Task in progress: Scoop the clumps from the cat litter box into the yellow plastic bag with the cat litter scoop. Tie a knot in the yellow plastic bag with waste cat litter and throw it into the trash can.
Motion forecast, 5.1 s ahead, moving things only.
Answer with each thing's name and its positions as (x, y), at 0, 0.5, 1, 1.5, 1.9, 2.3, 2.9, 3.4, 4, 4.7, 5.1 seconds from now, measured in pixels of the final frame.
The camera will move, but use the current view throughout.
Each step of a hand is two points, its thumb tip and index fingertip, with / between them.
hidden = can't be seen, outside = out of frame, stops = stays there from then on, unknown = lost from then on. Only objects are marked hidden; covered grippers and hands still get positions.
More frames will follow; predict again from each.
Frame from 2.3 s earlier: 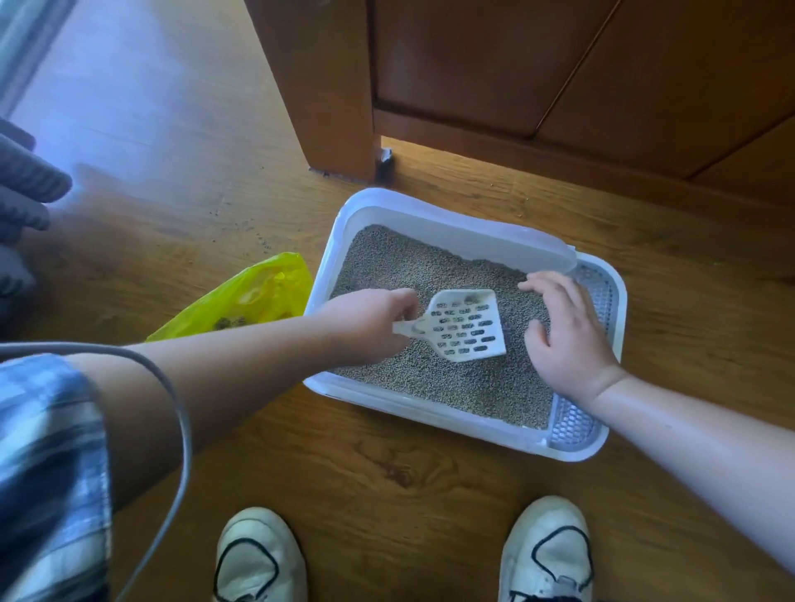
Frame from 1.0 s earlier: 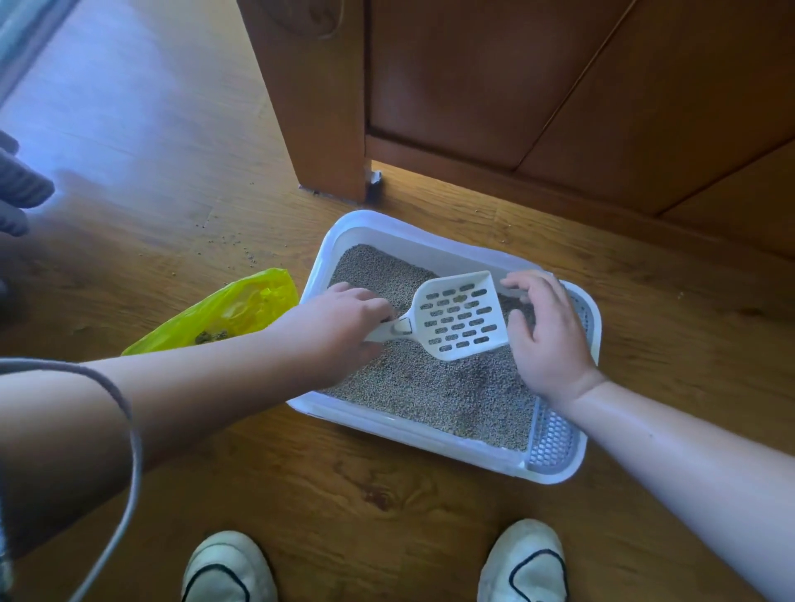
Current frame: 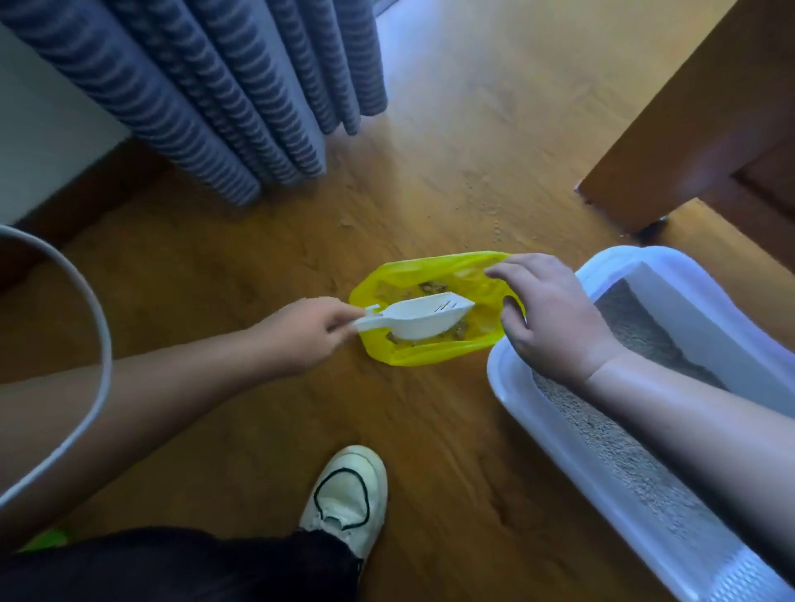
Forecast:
white slotted litter scoop: (402, 319) (393, 311) (630, 319) (686, 435) (661, 423) stops
yellow plastic bag: (435, 304) (435, 304) (435, 304) (435, 304) (435, 304) (435, 304) (437, 310) (449, 270) (472, 225) (494, 227) (519, 185)
left hand: (359, 326)/(370, 321) (364, 325)/(375, 340) (571, 315)/(576, 299) (643, 405)/(670, 397) (624, 335)/(661, 320) (372, 288)/(376, 280) (384, 331)/(383, 316) (387, 239)/(377, 247) (374, 170)/(363, 184) (374, 158)/(382, 175) (439, 119)/(433, 141)
right hand: (511, 304)/(492, 276) (520, 300)/(503, 274) (720, 343)/(714, 299) (758, 488)/(753, 445) (711, 408)/(707, 362) (519, 282)/(509, 276) (534, 302)/(519, 302) (568, 236)/(555, 226) (577, 213)/(581, 168) (600, 196)/(601, 177) (598, 183)/(586, 189)

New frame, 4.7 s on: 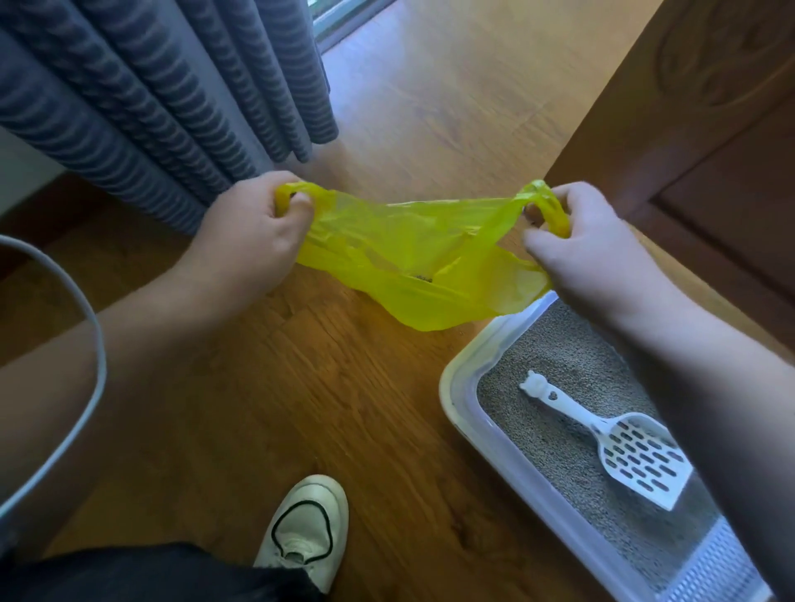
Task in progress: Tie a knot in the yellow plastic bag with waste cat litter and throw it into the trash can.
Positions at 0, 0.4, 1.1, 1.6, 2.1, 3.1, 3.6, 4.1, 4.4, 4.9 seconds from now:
yellow plastic bag: (416, 258) (427, 233) (532, 199) (634, 212) (647, 265) (596, 245) (643, 230) (607, 190) (650, 195) (789, 161)
left hand: (304, 192)/(316, 207) (364, 155)/(361, 175) (521, 69)/(561, 65) (646, 155)/(699, 181) (705, 170)/(762, 153) (608, 179)/(617, 192) (691, 124)/(734, 138) (446, 74)/(456, 72) (655, 32)/(667, 4) (577, 156)/(618, 124)
right hand: (524, 225)/(524, 206) (517, 213)/(508, 219) (624, 208)/(598, 195) (709, 161)/(695, 161) (760, 158)/(731, 197) unknown

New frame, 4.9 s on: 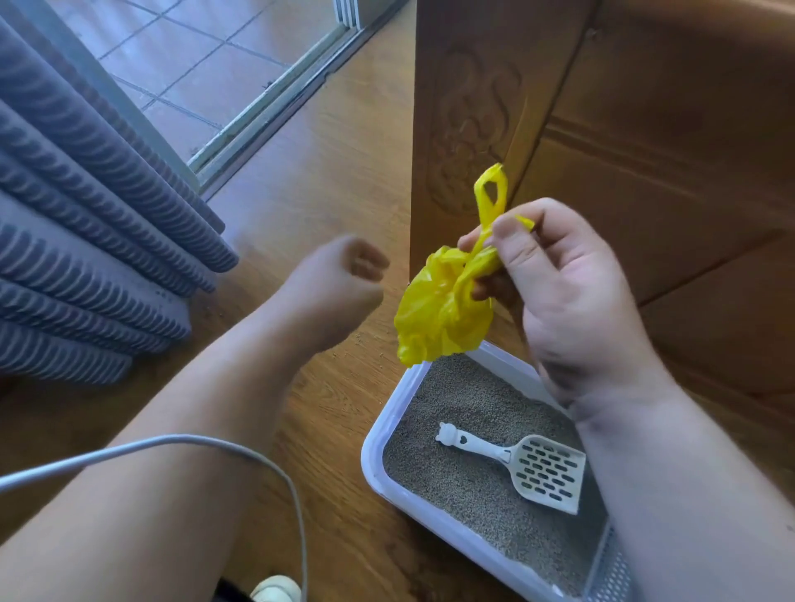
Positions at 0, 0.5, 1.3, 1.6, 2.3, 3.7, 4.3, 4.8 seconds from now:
yellow plastic bag: (445, 300) (551, 274) hidden hidden hidden hidden hidden hidden
left hand: (366, 290)/(390, 261) (484, 381)/(464, 301) unknown
right hand: (493, 221)/(484, 245) outside unknown

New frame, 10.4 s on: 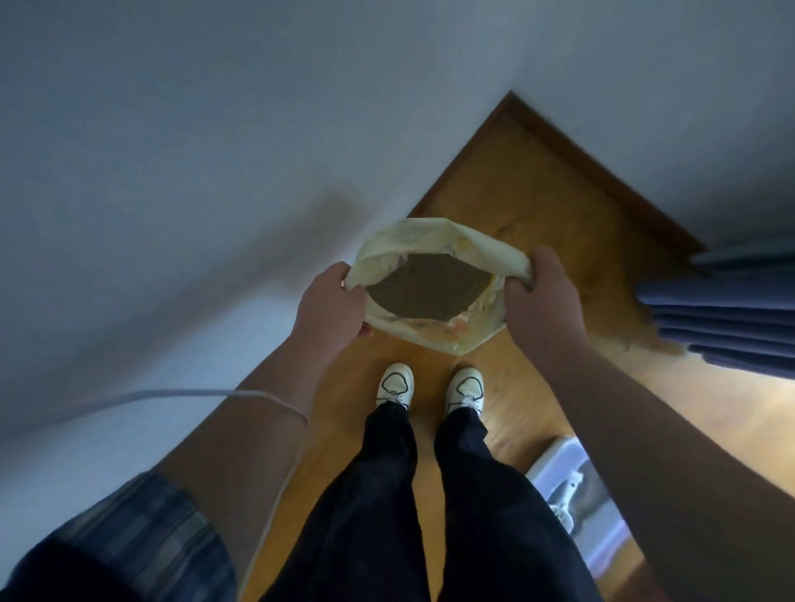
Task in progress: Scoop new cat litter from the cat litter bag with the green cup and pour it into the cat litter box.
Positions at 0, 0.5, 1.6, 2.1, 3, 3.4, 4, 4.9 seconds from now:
cream cat litter bag: (432, 284) hidden hidden outside (658, 435) (664, 433) (671, 427) (671, 427)

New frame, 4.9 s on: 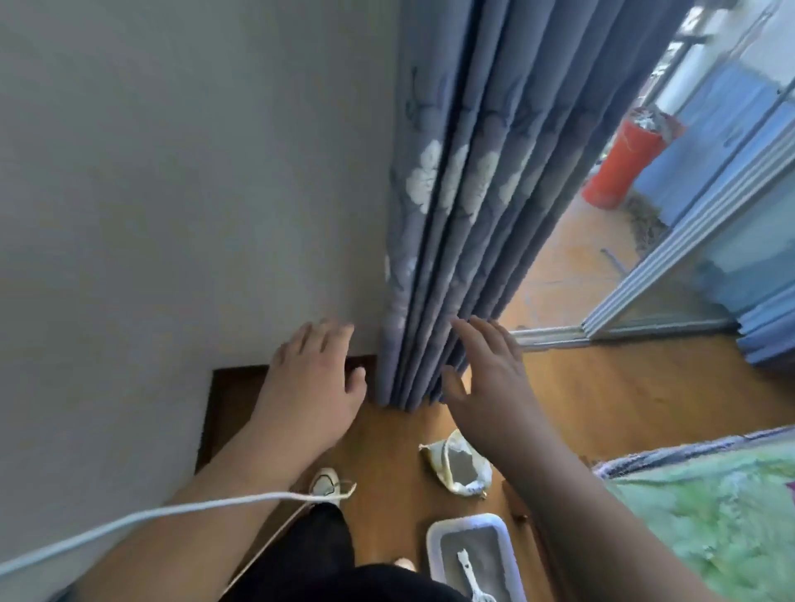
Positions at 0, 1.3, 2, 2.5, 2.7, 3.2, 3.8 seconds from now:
green plastic cup: (226, 487) (226, 487) (226, 489) (223, 457) (213, 421) (314, 403) (512, 454)
left hand: (358, 368)/(347, 324) (136, 504)/(131, 488) (213, 508)/(211, 494) (206, 470)/(203, 455) (187, 436)/(184, 414) (260, 416)/(279, 359) (479, 459)/(503, 432)
right hand: (444, 363)/(454, 310) (196, 457)/(198, 435) (241, 487)/(240, 473) (233, 449)/(232, 449) (220, 423)/(223, 418) (315, 426)/(315, 427) (534, 482)/(531, 479)

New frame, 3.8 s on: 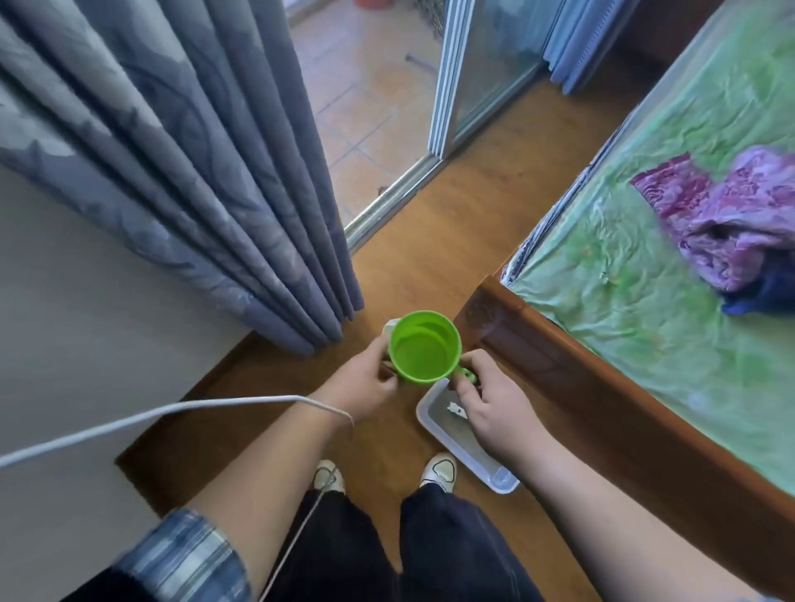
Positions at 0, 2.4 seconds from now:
cream cat litter bag: (390, 330) (419, 350)
left hand: (398, 380)/(405, 335) (382, 350)/(379, 354)
right hand: (454, 373)/(450, 373) (408, 356)/(408, 353)

